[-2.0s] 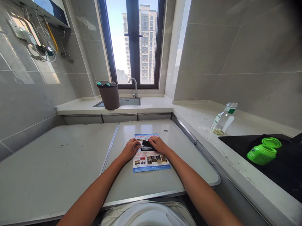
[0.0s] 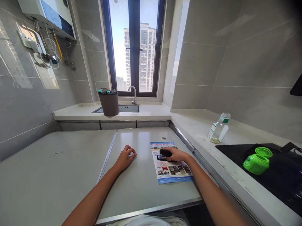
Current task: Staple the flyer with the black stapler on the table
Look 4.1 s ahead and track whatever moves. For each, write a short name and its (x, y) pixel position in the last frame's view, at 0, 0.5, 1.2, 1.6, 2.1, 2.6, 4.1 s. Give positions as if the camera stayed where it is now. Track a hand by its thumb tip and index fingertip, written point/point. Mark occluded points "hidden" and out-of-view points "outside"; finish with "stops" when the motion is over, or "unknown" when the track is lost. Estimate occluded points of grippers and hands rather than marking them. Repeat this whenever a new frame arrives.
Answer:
black stapler: (165, 154) (122, 161) stops
blue and white flyer: (170, 162) (170, 163) (170, 163) (145, 164) (124, 170) stops
left hand: (136, 154)/(136, 155) (129, 147)/(130, 149) (114, 150)/(109, 148) (110, 150)/(109, 148) (103, 152)/(103, 148) (105, 150)/(103, 148) (105, 150)/(103, 148)
right hand: (167, 160)/(160, 150) (165, 138)/(165, 140) (164, 144)/(161, 140) (141, 145)/(138, 142) (125, 147)/(121, 143) (164, 143)/(165, 146) (168, 144)/(169, 147)

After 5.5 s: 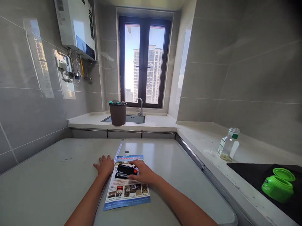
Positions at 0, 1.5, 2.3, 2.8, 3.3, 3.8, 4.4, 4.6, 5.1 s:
black stapler: (126, 171) (149, 167) (150, 167) (150, 169) (150, 168) (150, 168) (151, 166) (151, 165) (150, 163)
blue and white flyer: (128, 181) (150, 178) stops
left hand: (111, 159)/(109, 157) (137, 173)/(140, 170) (139, 175)/(140, 170) (140, 175)/(141, 171) (141, 175)/(141, 171) (141, 174)/(141, 170) (141, 169)/(140, 166) (141, 167)/(141, 164) (140, 167)/(141, 163)
right hand: (129, 178)/(129, 164) (151, 172)/(150, 166) (158, 165)/(154, 163) (159, 167)/(155, 164) (158, 168)/(155, 164) (155, 161)/(154, 162) (150, 169)/(151, 165) (150, 169)/(151, 165) (158, 167)/(152, 164)

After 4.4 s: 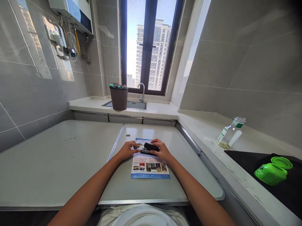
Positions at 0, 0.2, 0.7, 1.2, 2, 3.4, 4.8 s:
black stapler: (150, 149) (150, 148) (150, 146) (149, 148) (155, 144) (148, 152) (152, 152)
left hand: (141, 150)/(141, 148) (141, 149)/(141, 147) (140, 149)/(141, 146) (139, 149)/(141, 146) (137, 145)/(137, 142) (143, 151)/(143, 145) (131, 138)/(129, 140)
right hand: (150, 151)/(150, 148) (150, 152)/(151, 148) (157, 150)/(152, 147) (154, 147)/(149, 148) (156, 147)/(157, 144) (147, 152)/(145, 151) (173, 143)/(170, 138)

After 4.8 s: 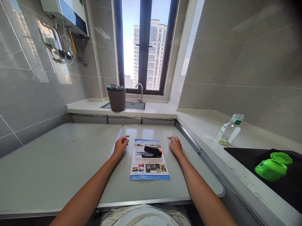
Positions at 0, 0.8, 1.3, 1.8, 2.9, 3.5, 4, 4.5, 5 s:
strip of staples: (127, 136) (128, 136) (128, 143) (127, 144) (128, 141) (138, 143) (137, 145) (141, 145) (142, 151)
short staple strip pieces: (169, 138) (169, 139) (168, 138) (169, 138) (169, 139) (161, 139) (165, 140) (165, 140) hidden
left hand: (130, 140)/(128, 142) (127, 138)/(128, 135) (125, 143)/(127, 144) (125, 143)/(127, 144) (128, 143)/(130, 142) (139, 146)/(141, 144) (136, 143)/(138, 147) (139, 148)/(142, 147) (141, 153)/(143, 151)
right hand: (172, 143)/(169, 138) (171, 143)/(169, 140) (171, 143)/(169, 140) (171, 144)/(169, 140) (172, 143)/(169, 140) (160, 142)/(158, 139) (165, 141)/(162, 140) (165, 142)/(162, 140) (164, 143)/(161, 142)

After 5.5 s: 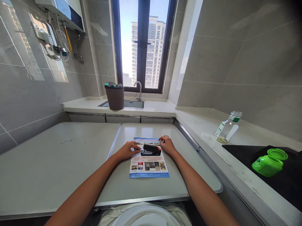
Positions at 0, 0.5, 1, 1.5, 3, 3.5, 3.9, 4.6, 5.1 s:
black stapler: (151, 150) (151, 150) (151, 150) (150, 150) (151, 143) (163, 139) (162, 139) (161, 141) (158, 142)
left hand: (141, 152)/(142, 150) (140, 152)/(142, 150) (135, 153)/(138, 153) (136, 151)/(137, 153) (139, 149)/(140, 141) (137, 151)/(137, 146) (134, 145)/(136, 143) stops
right hand: (162, 142)/(158, 141) (161, 142)/(158, 142) (161, 142)/(158, 142) (151, 148)/(149, 146) (151, 145)/(151, 140) (163, 139)/(162, 135) (163, 140)/(161, 135) (161, 143)/(157, 138) (157, 144)/(154, 139)

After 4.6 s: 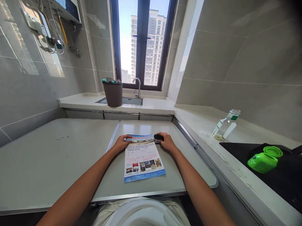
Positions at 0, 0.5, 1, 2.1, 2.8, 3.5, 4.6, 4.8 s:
black stapler: (159, 139) (157, 139) (155, 140) (154, 141) (158, 138) (140, 148) (173, 149) (173, 149)
blue and white flyer: (143, 157) (144, 158) (145, 158) (145, 159) (144, 157) (143, 159) (173, 157) (173, 157)
right hand: (159, 141)/(156, 135) (155, 142)/(152, 136) (156, 141)/(149, 136) (156, 142)/(149, 140) (162, 141)/(159, 137) (143, 150)/(142, 146) (173, 136)/(175, 139) (172, 137)/(174, 140)

